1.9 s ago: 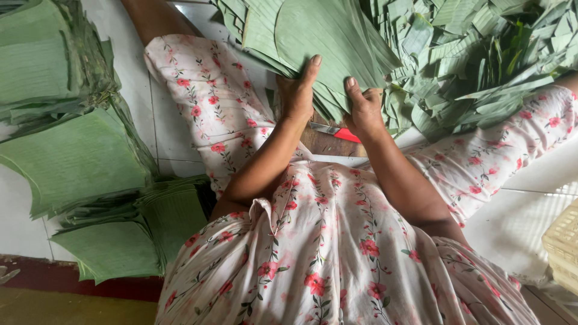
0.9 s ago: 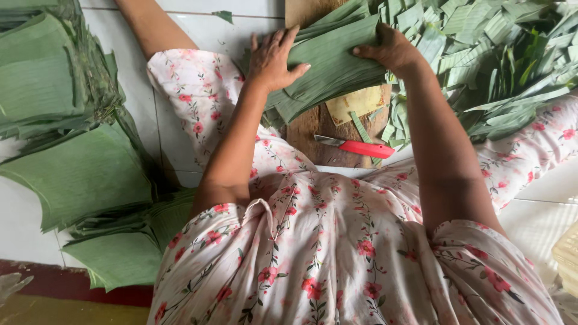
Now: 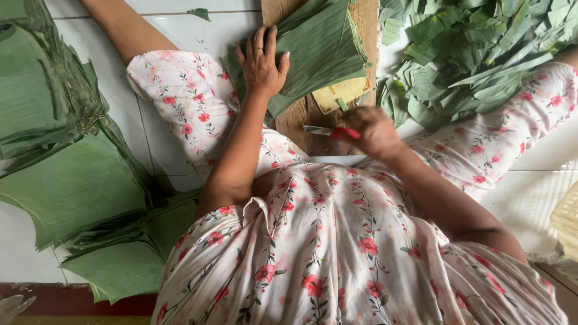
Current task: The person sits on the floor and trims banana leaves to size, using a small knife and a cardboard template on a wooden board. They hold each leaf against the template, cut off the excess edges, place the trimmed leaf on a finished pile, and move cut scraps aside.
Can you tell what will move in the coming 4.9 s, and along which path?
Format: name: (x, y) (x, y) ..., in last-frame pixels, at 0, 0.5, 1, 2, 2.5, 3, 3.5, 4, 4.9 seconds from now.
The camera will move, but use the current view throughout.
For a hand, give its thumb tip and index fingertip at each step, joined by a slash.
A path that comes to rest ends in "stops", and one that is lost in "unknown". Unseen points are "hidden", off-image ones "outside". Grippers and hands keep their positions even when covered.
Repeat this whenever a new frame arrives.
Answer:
stack of banana leaves: (303, 54) (303, 58) (303, 59) (279, 69) (281, 79) (256, 68) stops
red-handled knife: (338, 133) (401, 100) (371, 97) (417, 82) (368, 69) (369, 80) (358, 30) (340, 27) (346, 61)
yellow cardboard template: (343, 90) (343, 90) (343, 90) (345, 50) (309, 50) (304, 51) (304, 51) (308, 53) (302, 56)
left hand: (287, 53)/(272, 26) (288, 51)/(274, 25) (288, 52)/(273, 26) (291, 53)/(275, 25) (272, 46)/(257, 13) (325, 75)/(312, 25) (312, 74)/(310, 27) (327, 81)/(315, 31) (317, 75)/(309, 31)
right hand: (344, 137)/(347, 120) (391, 103)/(392, 96) (359, 104)/(378, 83) (394, 78)/(397, 77) (345, 73)/(350, 78) (350, 82)/(360, 81) (350, 53)/(357, 17) (349, 54)/(344, 16) (352, 101)/(350, 63)

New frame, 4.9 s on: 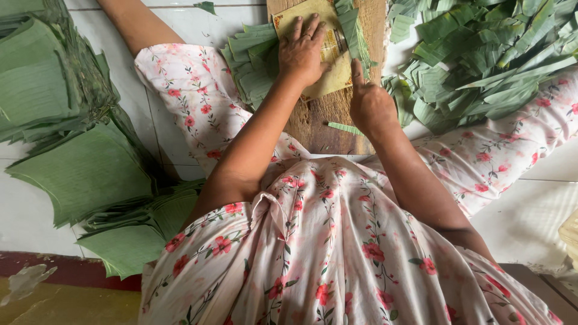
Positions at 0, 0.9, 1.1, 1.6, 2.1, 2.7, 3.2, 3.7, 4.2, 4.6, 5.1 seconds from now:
red-handled knife: (350, 59) hidden hidden hidden hidden hidden hidden hidden (393, 36) (381, 44) (366, 54)
bunch of leaf trimmings: (354, 38) (354, 38) (354, 38) (354, 38) (371, 57) (355, 15) (355, 15) (360, 40) (393, 23) (405, 26) (405, 26)
left hand: (328, 68)/(321, 22) (331, 68)/(321, 22) (333, 70)/(322, 23) (324, 62)/(321, 24) (332, 67)/(319, 17) (330, 69)/(321, 26) (331, 70)/(322, 28) (330, 67)/(319, 22) (330, 68)/(319, 23) (317, 59)/(321, 26) (332, 69)/(320, 22)
right hand: (362, 96)/(361, 57) (363, 55)/(361, 13) (350, 49)/(356, 7) (358, 67)/(356, 28) (370, 120)/(373, 85) (351, 46)/(355, 6) (354, 46)/(355, 4) (364, 110)/(367, 72) (397, 75)/(405, 34) (355, 57)/(356, 15) (362, 106)/(369, 68)

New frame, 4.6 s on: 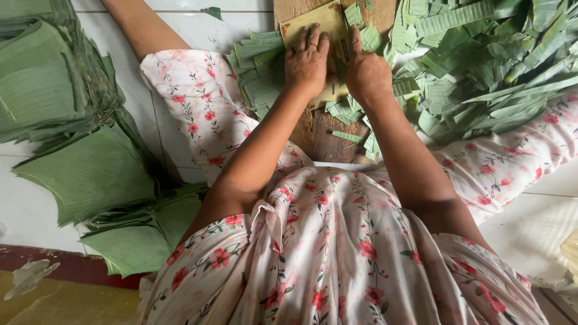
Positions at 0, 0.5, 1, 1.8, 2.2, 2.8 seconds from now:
red-handled knife: (383, 54) (368, 64) (354, 73) (445, 59) (413, 58) (403, 87)
bunch of leaf trimmings: (411, 27) (411, 27) (411, 27) (426, 65) (439, 59) (437, 50)
left hand: (320, 65)/(325, 33) (334, 76)/(324, 29) (329, 74)/(312, 38) (318, 79)/(309, 45) (314, 75)/(311, 44) (313, 60)/(334, 42)
right hand: (357, 65)/(359, 23) (363, 113)/(371, 76) (366, 115)/(367, 81) (431, 87)/(451, 52) (404, 86)/(417, 49) (400, 114)/(414, 83)

